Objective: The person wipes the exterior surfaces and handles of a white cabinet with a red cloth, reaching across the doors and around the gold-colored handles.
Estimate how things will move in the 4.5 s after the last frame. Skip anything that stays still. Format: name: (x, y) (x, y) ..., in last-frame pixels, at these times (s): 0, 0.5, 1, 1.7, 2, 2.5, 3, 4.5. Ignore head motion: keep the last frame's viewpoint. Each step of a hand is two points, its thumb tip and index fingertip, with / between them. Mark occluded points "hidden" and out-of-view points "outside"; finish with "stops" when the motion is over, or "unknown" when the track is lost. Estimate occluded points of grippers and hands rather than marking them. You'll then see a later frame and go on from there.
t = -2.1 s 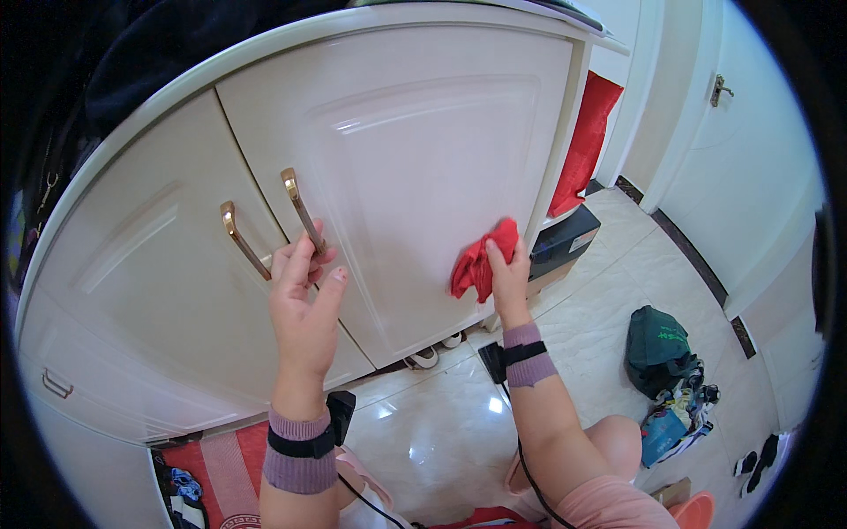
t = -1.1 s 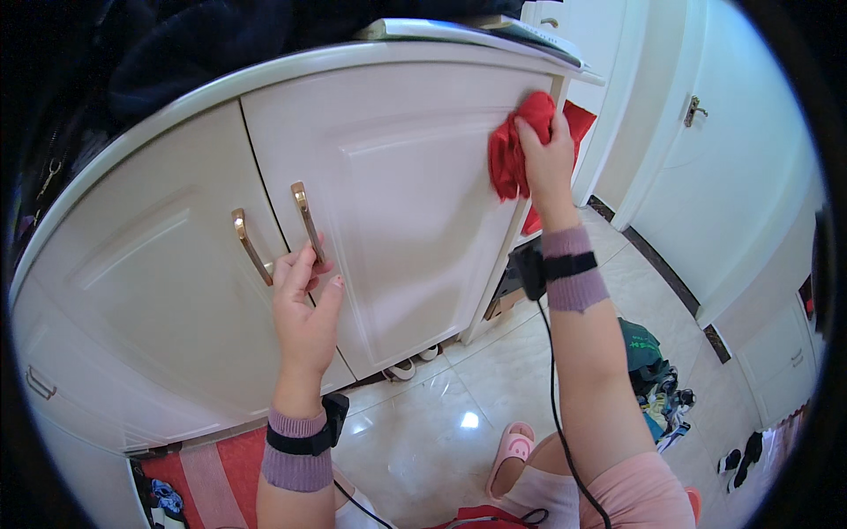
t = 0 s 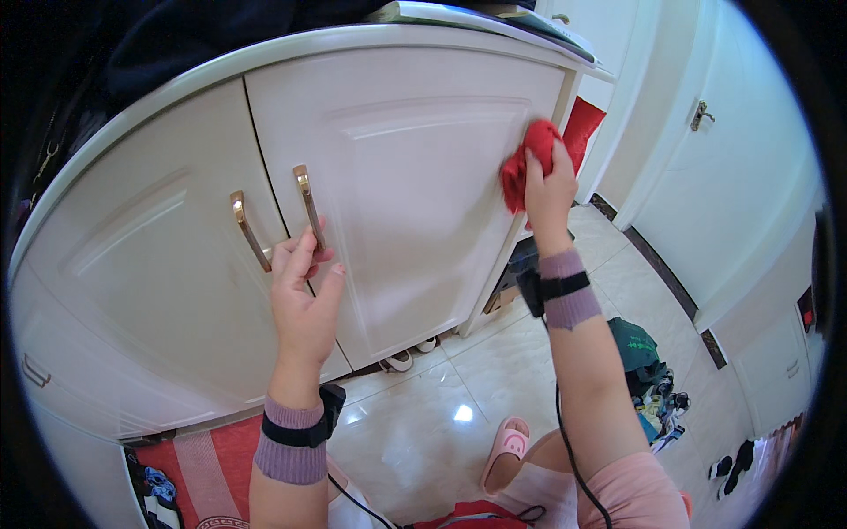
red cloth: (528, 161) (490, 270) (540, 122) (474, 299) (458, 326) (411, 354) (353, 366) (244, 317)
left hand: (331, 269)/(318, 221) (332, 270)/(318, 221) (332, 269)/(319, 220) (332, 268)/(307, 216) (333, 269)/(306, 216) (322, 277)/(302, 225) (275, 285)/(280, 265) (225, 308)/(221, 298)
right hand: (530, 153)/(542, 141) (495, 257)/(510, 246) (531, 135)/(548, 112) (465, 301)/(481, 296) (458, 316)/(458, 313) (408, 343)/(399, 341) (359, 354)/(349, 349) (264, 291)/(267, 260)

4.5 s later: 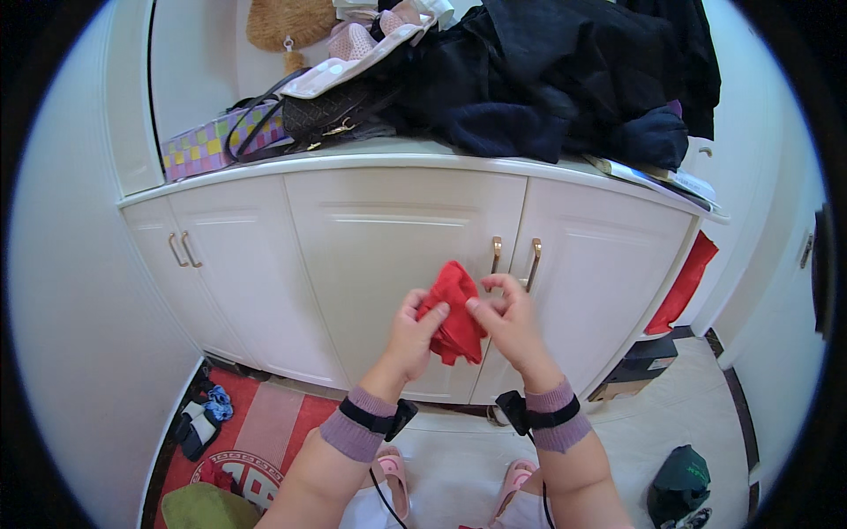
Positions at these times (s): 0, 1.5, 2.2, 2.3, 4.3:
red cloth: (453, 313) (330, 197) (510, 202) (504, 201) (338, 203)
left hand: (445, 301)/(440, 295) (335, 221)/(343, 193) (513, 228)/(532, 205) (510, 227)/(527, 205) (346, 220)/(360, 202)
right hand: (477, 303)/(485, 286) (530, 264)/(534, 275) (527, 272)/(527, 273) (528, 272)/(527, 274) (539, 269)/(527, 274)

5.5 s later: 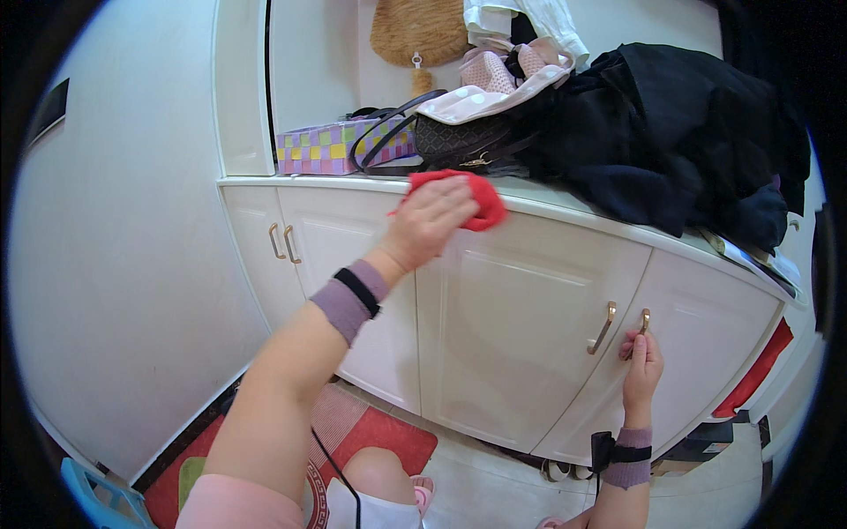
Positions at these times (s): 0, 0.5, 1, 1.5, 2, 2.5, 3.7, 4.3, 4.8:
red cloth: (455, 200) (447, 214) (485, 206) (370, 196) (578, 226) (475, 211) (561, 218) (490, 212) (703, 263)
left hand: (473, 224)/(487, 209) (423, 231)/(439, 212) (497, 233)/(514, 218) (381, 213)/(390, 192) (576, 257)/(595, 237) (489, 237)/(508, 221) (565, 248)/(584, 232) (483, 239)/(504, 221) (703, 287)/(723, 275)
right hand: (639, 336)/(628, 336) (632, 333)/(620, 336) (642, 335)/(629, 337) (646, 334)/(632, 337) (626, 342)/(622, 335) (622, 358)/(620, 341) (618, 362)/(619, 342) (610, 359)/(612, 340) (658, 365)/(655, 358)

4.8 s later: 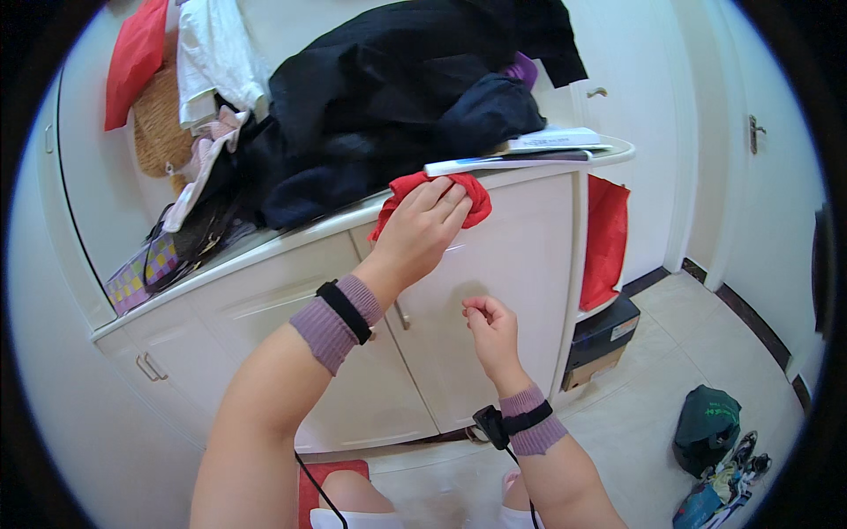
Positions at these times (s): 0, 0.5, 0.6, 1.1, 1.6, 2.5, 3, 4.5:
red cloth: (434, 202) (526, 180) (538, 178) (579, 166) (597, 160) (515, 192) (382, 222) (410, 361)
left hand: (448, 223)/(467, 197) (538, 199)/(554, 175) (551, 195)/(565, 172) (596, 181)/(602, 169) (620, 175)/(617, 167) (524, 222)/(534, 194) (395, 249)/(407, 220) (377, 356)/(388, 343)
right hand: (468, 309)/(462, 304) (540, 306)/(533, 302) (552, 307)/(545, 303) (595, 325)/(588, 321) (612, 331)/(605, 327) (553, 320)/(545, 316) (500, 328)/(491, 327) (420, 333)/(417, 318)

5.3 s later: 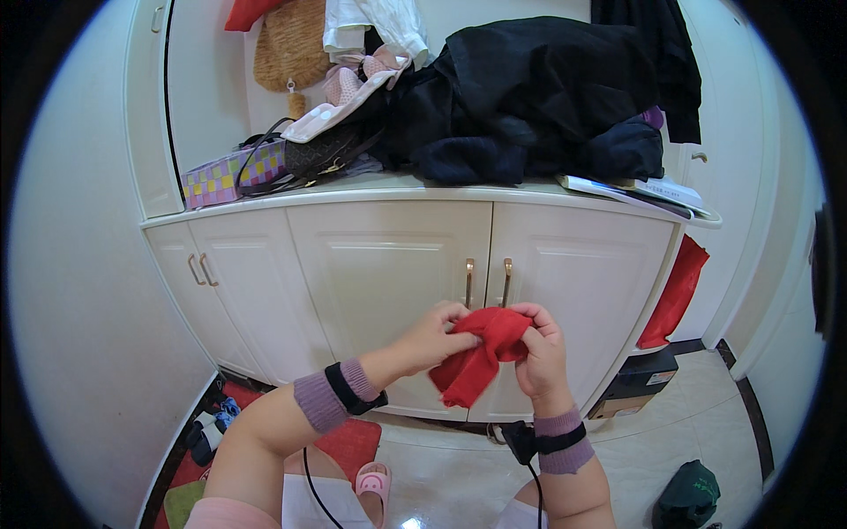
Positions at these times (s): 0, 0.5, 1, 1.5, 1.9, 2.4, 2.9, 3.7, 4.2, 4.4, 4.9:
red cloth: (480, 350) (462, 239) (479, 244) (359, 243) (418, 244) (472, 242) (319, 243) (483, 239) (338, 242) (309, 235) (484, 239)
left hand: (474, 338)/(475, 315) (466, 220)/(472, 207) (487, 250)/(506, 219) (350, 242)/(356, 216) (404, 244)/(414, 214) (473, 242)/(483, 210) (313, 242)/(315, 215) (480, 240)/(490, 213) (327, 237)/(332, 213) (303, 240)/(303, 215) (481, 238)/(490, 210)
right hand: (516, 322)/(510, 309) (519, 315)/(514, 307) (504, 309)/(510, 295) (500, 310)/(506, 300) (491, 314)/(498, 301) (502, 314)/(507, 299) (499, 318)/(507, 296) (492, 321)/(501, 298) (500, 320)/(509, 294) (496, 321)/(506, 293) (488, 324)/(498, 294)

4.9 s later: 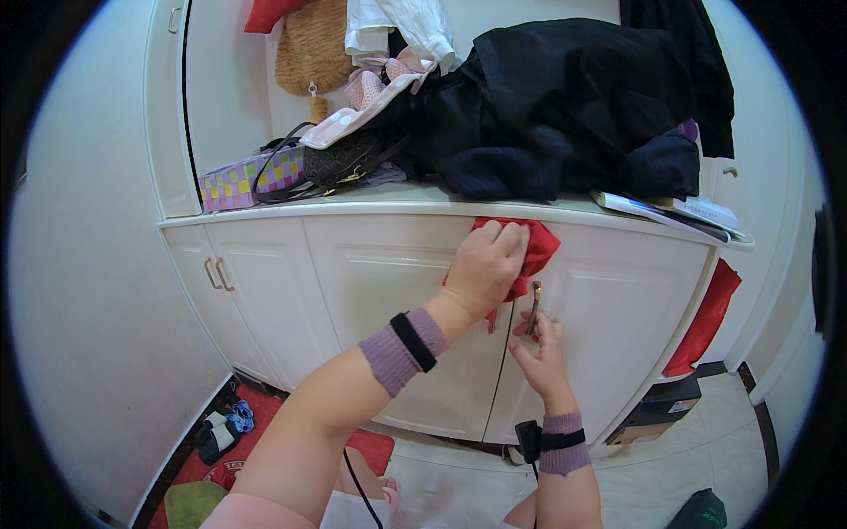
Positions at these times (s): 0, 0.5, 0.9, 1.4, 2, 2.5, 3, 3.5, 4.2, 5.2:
red cloth: (513, 259) (449, 262) (338, 253) (497, 259) (438, 261) (352, 252) (516, 261) (420, 259) (517, 260) (429, 255)
left hand: (510, 257)/(520, 228) (442, 251)/(454, 224) (329, 246)/(335, 223) (492, 254)/(504, 228) (428, 250)/(442, 224) (345, 248)/(350, 223) (510, 256)/(523, 227) (408, 249)/(422, 223) (508, 257)/(524, 229) (402, 251)/(415, 225)

